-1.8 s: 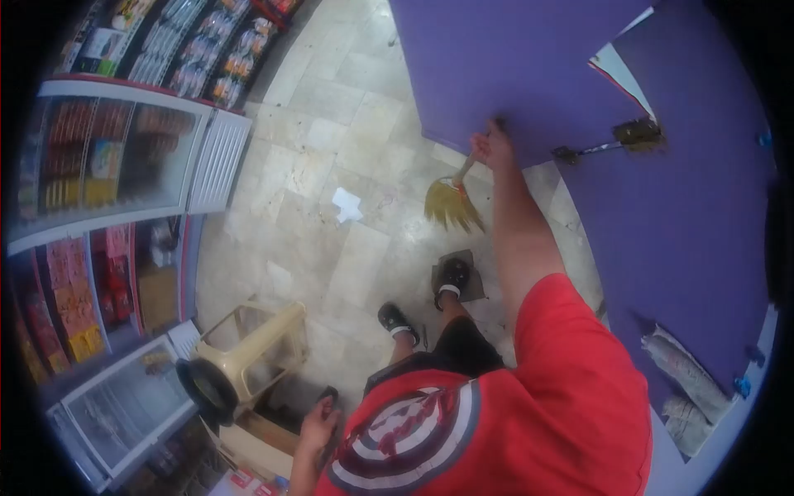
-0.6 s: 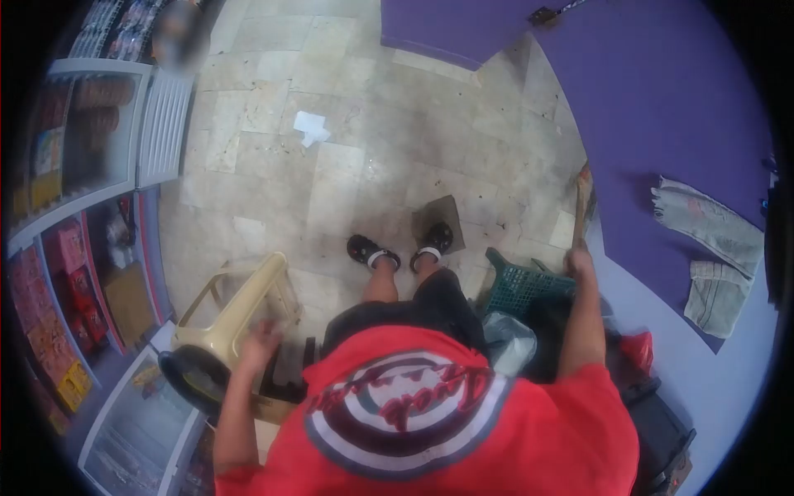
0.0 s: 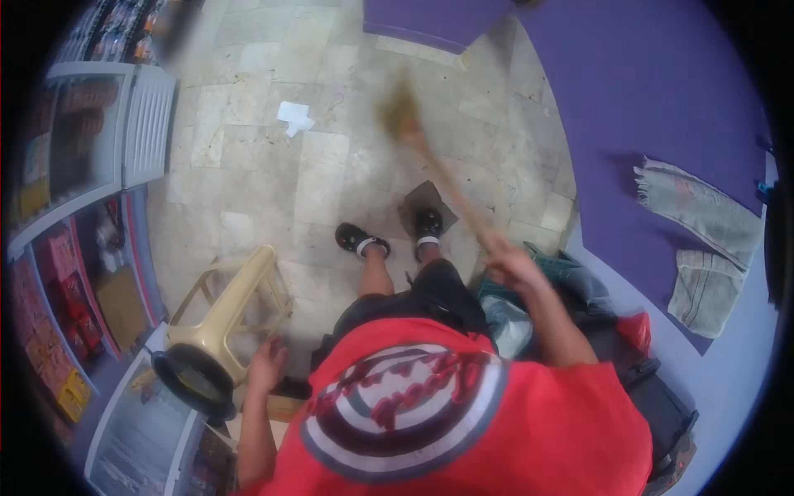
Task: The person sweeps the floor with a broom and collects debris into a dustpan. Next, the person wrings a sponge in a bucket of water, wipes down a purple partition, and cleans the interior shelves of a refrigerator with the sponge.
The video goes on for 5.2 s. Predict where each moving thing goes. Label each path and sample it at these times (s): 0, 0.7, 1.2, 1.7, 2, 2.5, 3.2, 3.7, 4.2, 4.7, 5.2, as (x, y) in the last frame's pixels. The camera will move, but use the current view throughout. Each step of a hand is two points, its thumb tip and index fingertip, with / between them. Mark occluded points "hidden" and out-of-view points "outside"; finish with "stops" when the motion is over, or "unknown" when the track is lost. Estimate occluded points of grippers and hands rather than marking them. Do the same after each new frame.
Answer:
straw broom with wooden handle: (428, 155) (359, 97) (462, 86) (461, 83) (358, 60) (504, 159) (447, 113) (316, 183) (469, 280) (331, 316) (406, 370)
left hand: (288, 352)/(280, 337) (310, 377)/(299, 366) (318, 369)/(308, 359) (315, 387)/(306, 374) (324, 459)/(322, 446) (296, 484)/(301, 477) (425, 476)/(424, 456) (393, 465)/(390, 460) (365, 456)/(364, 452) (381, 466)/(379, 461) (450, 473)/(449, 467)
right hand: (490, 262)/(488, 231) (388, 142)/(388, 142) (484, 129)/(486, 121) (482, 132)/(484, 121) (438, 108)/(428, 98) (493, 201)/(496, 201) (521, 184)/(516, 166) (355, 211)/(359, 209) (465, 290)/(467, 291) (420, 362)/(411, 346) (435, 356)/(433, 356)

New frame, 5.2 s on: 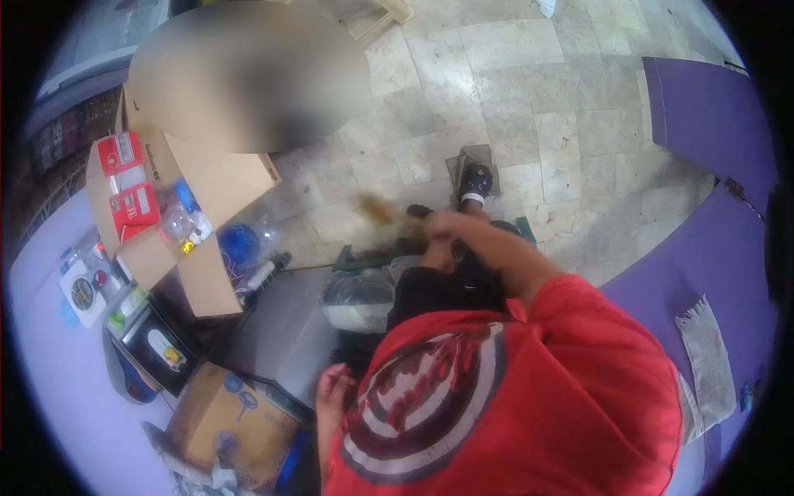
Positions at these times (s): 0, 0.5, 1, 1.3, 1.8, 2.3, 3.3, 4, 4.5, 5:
straw broom with wooden handle: (395, 215) (504, 84) (290, 277) (353, 172) (434, 143) (352, 177) (295, 208) (296, 222) (302, 203) (327, 227)
large open cardboard box: (167, 192) (167, 192) (167, 192) (167, 192) (193, 225) (187, 205) (191, 190) (189, 174) stops
left hand: (345, 376)/(347, 367) (338, 367)/(340, 358) (328, 364)/(327, 357) (329, 363)/(331, 357) (232, 314)/(211, 310) (172, 295)/(154, 284) (174, 296)/(159, 285) (183, 298)/(169, 289) (234, 319)/(228, 312) (221, 301)/(217, 292)
right hand: (438, 236)/(435, 233) (590, 154)/(578, 122) (330, 276)/(332, 272) (418, 177)/(417, 177) (495, 196)/(499, 194) (398, 221)/(397, 216) (331, 252)/(332, 249) (338, 283)/(339, 277) (335, 246)/(337, 236) (365, 290)/(372, 271)

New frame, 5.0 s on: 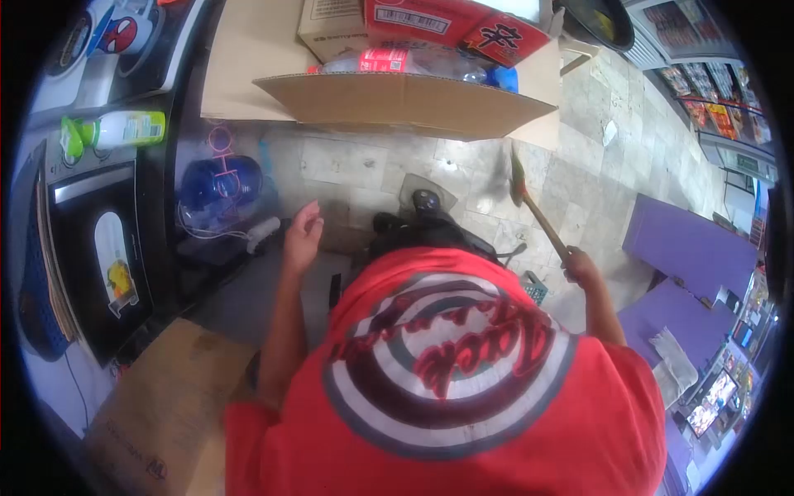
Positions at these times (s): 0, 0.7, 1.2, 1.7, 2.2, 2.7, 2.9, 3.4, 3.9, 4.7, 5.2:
straw broom with wooden handle: (531, 205) (450, 200) (571, 172) (617, 192) (642, 177) (618, 141) (643, 131) (660, 76) outside hidden outside
left hand: (321, 221)/(316, 205) (328, 275)/(322, 266) (433, 281)/(424, 272) (602, 218)/(598, 199) (630, 190)/(629, 173) (638, 104)/(634, 94) (658, 67)/(654, 59) (686, 48)/(681, 40) outside unknown
right hand: (566, 263)/(565, 251) (546, 236)/(528, 217) (600, 210)/(594, 208) (637, 254)/(629, 242) (645, 215)/(642, 213) (638, 188)/(634, 185) (656, 174)/(655, 170) (699, 126)/(696, 123) (678, 26)/(669, 17) unknown

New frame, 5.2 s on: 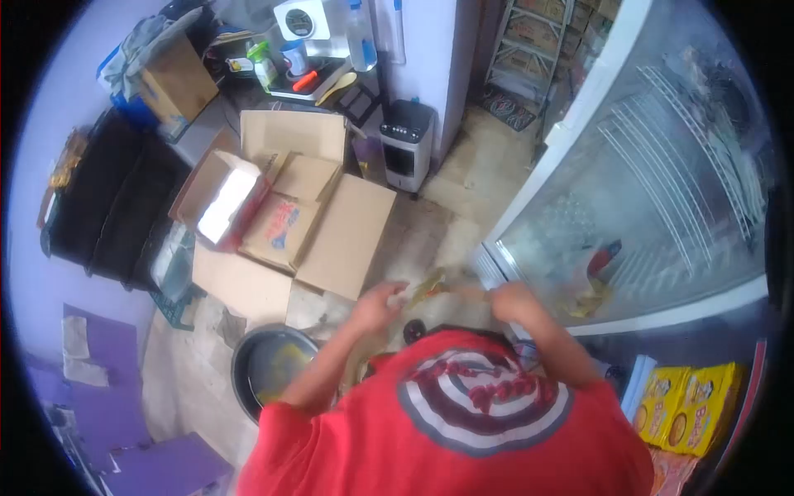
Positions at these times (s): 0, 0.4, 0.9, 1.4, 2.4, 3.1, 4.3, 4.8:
straw broom with wooden handle: (447, 289) (440, 199) (472, 141) (524, 125) (538, 139) hidden (444, 176) (434, 147)
black long-handled dustpan: hidden hidden (551, 149) (551, 149) (562, 149) (555, 131) (471, 205) (446, 228)
left hand: (403, 304)/(403, 286) (369, 250)/(369, 238) (395, 168)/(396, 172) (489, 81)/(490, 83) (587, 96)/(592, 95) (576, 81)/(579, 79) (498, 146)/(501, 157) (446, 177)/(450, 184)
right hand: (502, 307)/(501, 304) (481, 189)/(482, 191) (484, 131)/(484, 134) (531, 130)/(533, 135) (539, 147)/(537, 149) (499, 146)/(492, 152) (436, 160)/(433, 163) (424, 134)/(422, 138)

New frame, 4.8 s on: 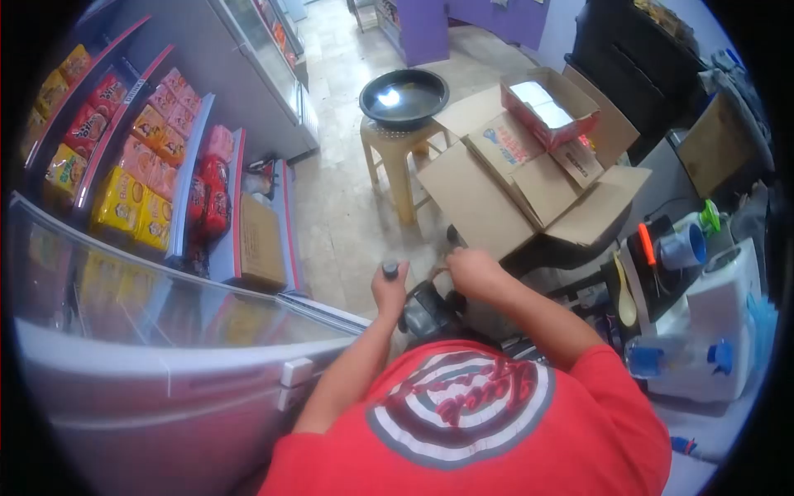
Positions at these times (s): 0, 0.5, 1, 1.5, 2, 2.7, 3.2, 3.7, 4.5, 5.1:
straw broom with wooden handle: (437, 269) (397, 179) (330, 137) (310, 103) (350, 82) (327, 57) (365, 50) (364, 46) (442, 55) (382, 49)
black long-handled dustpan: (418, 306) (361, 249) (322, 207) (307, 168) (326, 137) (346, 99) (340, 100) (348, 92) (363, 62) (386, 72)
white paper scrap: hidden (397, 90) (397, 90) (397, 90) (397, 90) (397, 90) (397, 90) (397, 90) (397, 90) (395, 71)
left hand: (407, 264)/(401, 266) (346, 175)/(341, 179) (290, 137)/(289, 141) (283, 113)/(282, 115) (310, 80)/(308, 82) (328, 57)/(329, 57) (330, 55)/(330, 55) (340, 50)/(340, 49) (359, 28)/(359, 27) (380, 33)/(380, 33)
right hand: (460, 274)/(461, 275) (438, 179)/(435, 181) (372, 144)/(374, 147) (323, 112)/(326, 115) (368, 84)/(369, 84) (332, 63)/(333, 65) (372, 48)/(376, 52) (368, 53)/(367, 54) (421, 59)/(430, 64) (357, 49)/(362, 55)

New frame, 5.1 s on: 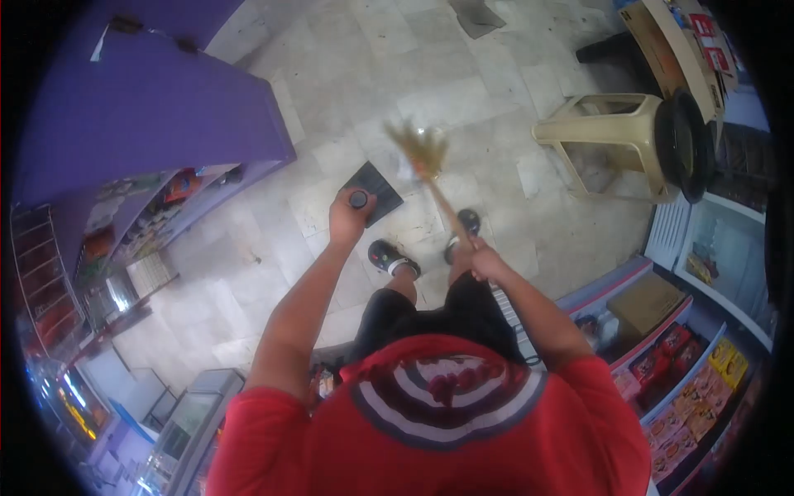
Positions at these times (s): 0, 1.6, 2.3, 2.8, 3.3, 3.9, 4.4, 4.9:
straw broom with wooden handle: (433, 186) (467, 156) (416, 76) (397, 181) (542, 242) (302, 280) (433, 241) (316, 261)
black long-handled dustpan: (373, 195) (368, 185) (348, 198) (323, 216) (298, 228) (260, 229) (260, 238) (259, 243)
white paper scrap: (409, 165) (365, 191) (356, 200) (337, 212) (320, 207) (301, 199) (298, 204) (298, 210)
left hand: (376, 198)/(368, 198) (342, 229)/(337, 224) (320, 266)/(315, 261) (295, 265)/(291, 259) (252, 264)/(250, 259) (242, 238)/(241, 234) (223, 258)/(221, 254) (224, 259)/(222, 254)
right hand: (471, 258)/(471, 241) (487, 225)/(488, 215) (450, 111)/(449, 110) (484, 222)/(467, 205) (539, 313)/(545, 305) (320, 351)/(327, 342) (422, 292)/(432, 283) (345, 359)/(356, 341)

